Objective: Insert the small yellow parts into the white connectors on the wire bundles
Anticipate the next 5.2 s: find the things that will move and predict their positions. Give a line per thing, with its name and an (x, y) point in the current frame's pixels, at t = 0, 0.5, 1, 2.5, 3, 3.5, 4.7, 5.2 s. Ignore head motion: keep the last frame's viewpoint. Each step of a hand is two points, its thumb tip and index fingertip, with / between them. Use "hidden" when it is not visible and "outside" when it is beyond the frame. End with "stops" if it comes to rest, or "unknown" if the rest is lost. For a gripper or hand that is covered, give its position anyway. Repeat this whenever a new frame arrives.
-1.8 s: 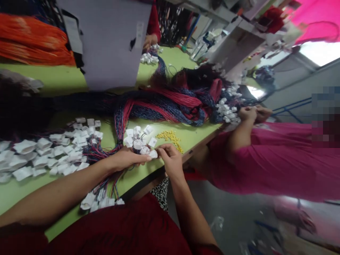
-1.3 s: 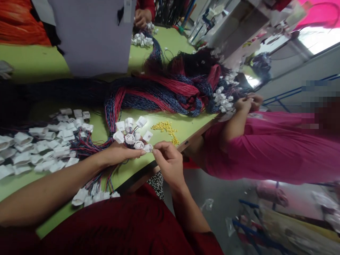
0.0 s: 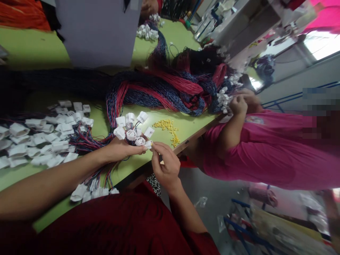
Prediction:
white wired connector: (148, 145) (147, 147) (146, 163) (147, 170) stops
white wired connector: hidden hidden hidden (146, 134) (147, 135) (149, 141) (147, 143) (150, 146)
left hand: (148, 147)/(145, 145) (148, 149)/(149, 141) (146, 147)/(147, 140) (146, 136)/(143, 133) (146, 137)/(145, 133) (147, 143)/(147, 138) (145, 144)/(141, 144) (146, 142)/(146, 138)
right hand: (156, 153)/(150, 145) (153, 155)/(147, 153) (147, 160)/(147, 163) (159, 133)/(155, 130) (155, 131)/(153, 132) (156, 140)/(156, 142) (150, 144)/(153, 142) (149, 149)/(149, 145)

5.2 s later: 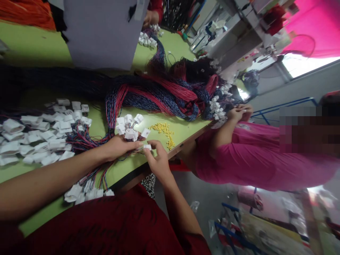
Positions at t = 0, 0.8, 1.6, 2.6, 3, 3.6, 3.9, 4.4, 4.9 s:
bunch of wires with white connectors: (130, 127) (133, 129) (130, 127) (132, 129) (131, 130) (124, 124) (124, 123) (126, 125) (128, 128)
white wired connector: (147, 147) (140, 169) stops
white wired connector: hidden (143, 143) (146, 142) (145, 143) (144, 145) (141, 171) (147, 164) stops
left hand: (144, 144)/(144, 139) (146, 146)/(145, 144) (145, 144)/(145, 140) (145, 145)/(145, 142) (145, 147)/(142, 146) (138, 139)/(138, 134) (137, 139)/(141, 133) (139, 141)/(142, 138) (145, 143)/(141, 143)
right hand: (146, 150)/(147, 146) (154, 139)/(153, 133) (152, 139)/(152, 142) (149, 143)/(149, 144) (147, 146)/(148, 147) (138, 160)/(136, 160) (146, 153)/(142, 150) (137, 143)/(138, 139) (156, 137)/(154, 133)

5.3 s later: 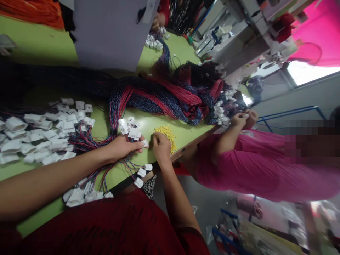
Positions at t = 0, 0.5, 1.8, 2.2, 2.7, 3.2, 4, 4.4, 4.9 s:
white wired connector: (145, 144) (145, 143) (146, 146) (144, 145) (145, 146) (146, 148) (135, 169) hidden hidden
white wired connector: hidden hidden hidden hidden hidden hidden (140, 141) (143, 150) (145, 148)
left hand: (146, 144)/(145, 142) (146, 143)/(144, 142) (145, 147)/(145, 144) (145, 145)/(146, 142) (146, 146)/(146, 143) (146, 147)/(146, 145) (142, 135)/(145, 137) (145, 139)/(143, 146) (146, 145)/(144, 141)
right hand: (155, 137)/(151, 136) (161, 140)/(158, 139) (151, 143)/(150, 146) (150, 144)/(150, 145) (148, 143)/(149, 144) (148, 149)/(150, 146) (141, 162)/(140, 166) (155, 133)/(154, 129) (156, 142)/(156, 144)

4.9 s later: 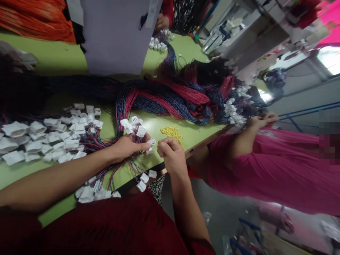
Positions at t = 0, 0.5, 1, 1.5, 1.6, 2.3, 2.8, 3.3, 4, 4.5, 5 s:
white wired connector: (149, 149) (150, 146) (151, 146) (151, 147) (152, 149) (135, 176) (144, 166) stops
white wired connector: hidden hidden hidden hidden hidden (148, 141) (151, 144) (153, 146) (152, 146) (151, 144) (153, 147)
left hand: (151, 145)/(149, 142) (152, 148)/(149, 145) (151, 148)/(150, 145) (151, 150)/(150, 147) (152, 151)/(152, 147) (147, 134)/(149, 143) (153, 145)/(147, 148) (153, 145)/(153, 145) (152, 147)/(152, 144) (152, 144)/(151, 141) (152, 149)/(153, 145)
right hand: (161, 143)/(161, 145) (156, 143)/(157, 147) (155, 146)/(155, 145) (155, 149)/(155, 148) (157, 147)/(157, 147) (140, 175)/(138, 178) (168, 146)/(166, 143) (169, 145)/(165, 142) (167, 144)/(163, 144) (160, 139)/(158, 138) (164, 146)/(166, 146)

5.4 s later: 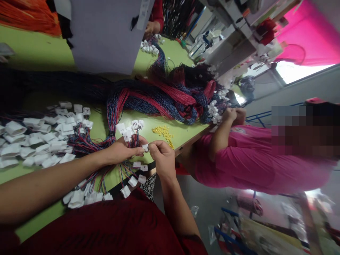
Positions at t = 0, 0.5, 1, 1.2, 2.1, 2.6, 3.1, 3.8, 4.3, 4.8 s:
bunch of wires with white connectors: (130, 130) (129, 131) (129, 131) (130, 132) (136, 141) (140, 144) (137, 141) (135, 136) (136, 138) (137, 139)
white wired connector: (145, 148) (145, 148) (145, 147) (145, 149) hidden hidden (137, 164) stops
left hand: (145, 150)/(147, 147) (145, 150)/(147, 147) (144, 149)/(147, 145) (144, 149)/(147, 146) (145, 154)/(146, 157) (147, 157)/(142, 161) (147, 151)/(148, 154) (145, 146)/(146, 149) (146, 150)/(146, 148) (146, 152)/(147, 149)
right hand: (150, 144)/(150, 149) (150, 144)/(151, 146) (150, 148)/(151, 144) (148, 150)/(150, 146) (145, 158)/(143, 149) (175, 152)/(179, 148) (160, 135)/(171, 130) (161, 148)/(158, 146) (159, 151)/(156, 145) (157, 152)/(156, 154)

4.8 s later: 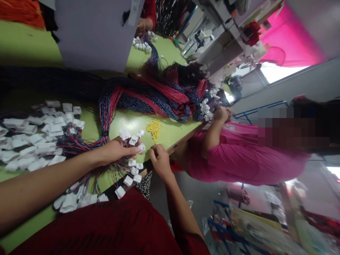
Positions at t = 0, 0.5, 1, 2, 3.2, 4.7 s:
bunch of wires with white connectors: (131, 137) (132, 143) (132, 140) (132, 143) (120, 127) (118, 126)
white wired connector: (141, 148) (141, 153) (140, 150) (141, 152) (133, 134) (131, 133)
left hand: (141, 150)/(142, 147) (142, 155)/(142, 150) (141, 152)/(141, 147) (140, 154)/(144, 150) (134, 133)/(133, 131) (131, 129)/(133, 131)
right hand: (152, 150)/(151, 152) (146, 153)/(146, 157) (146, 156)/(141, 152) (147, 153)/(143, 155) (133, 143)/(133, 146) (132, 140)/(131, 143)

